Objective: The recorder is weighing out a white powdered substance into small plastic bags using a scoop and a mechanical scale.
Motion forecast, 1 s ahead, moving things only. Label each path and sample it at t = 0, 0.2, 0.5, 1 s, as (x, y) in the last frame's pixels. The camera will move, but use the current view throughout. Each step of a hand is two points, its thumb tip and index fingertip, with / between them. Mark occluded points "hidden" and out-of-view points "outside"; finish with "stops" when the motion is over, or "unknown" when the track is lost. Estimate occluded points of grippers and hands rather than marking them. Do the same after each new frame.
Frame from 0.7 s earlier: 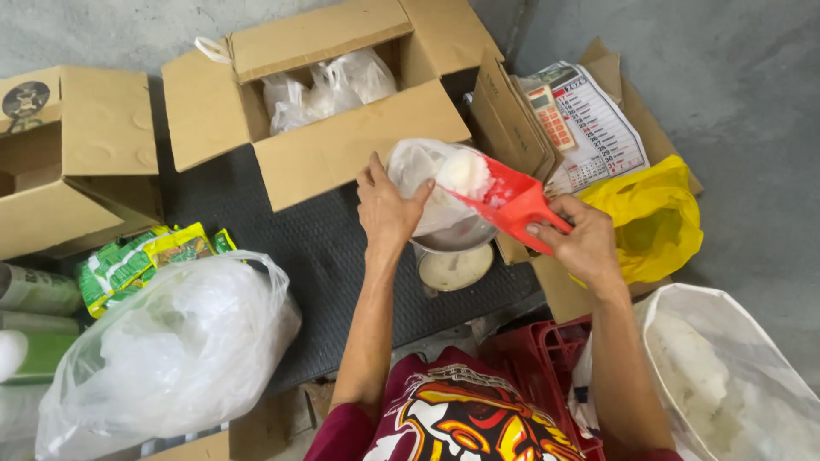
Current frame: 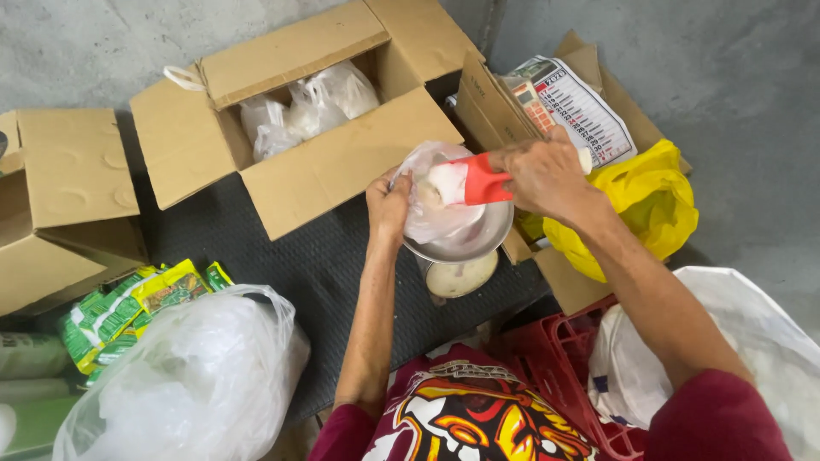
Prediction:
red plastic scoop: (484, 179) (482, 182) (476, 179) (453, 179)
right hand: (517, 181)/(490, 162) (515, 175)/(491, 169) (496, 168)/(488, 169) (466, 180)/(462, 183)

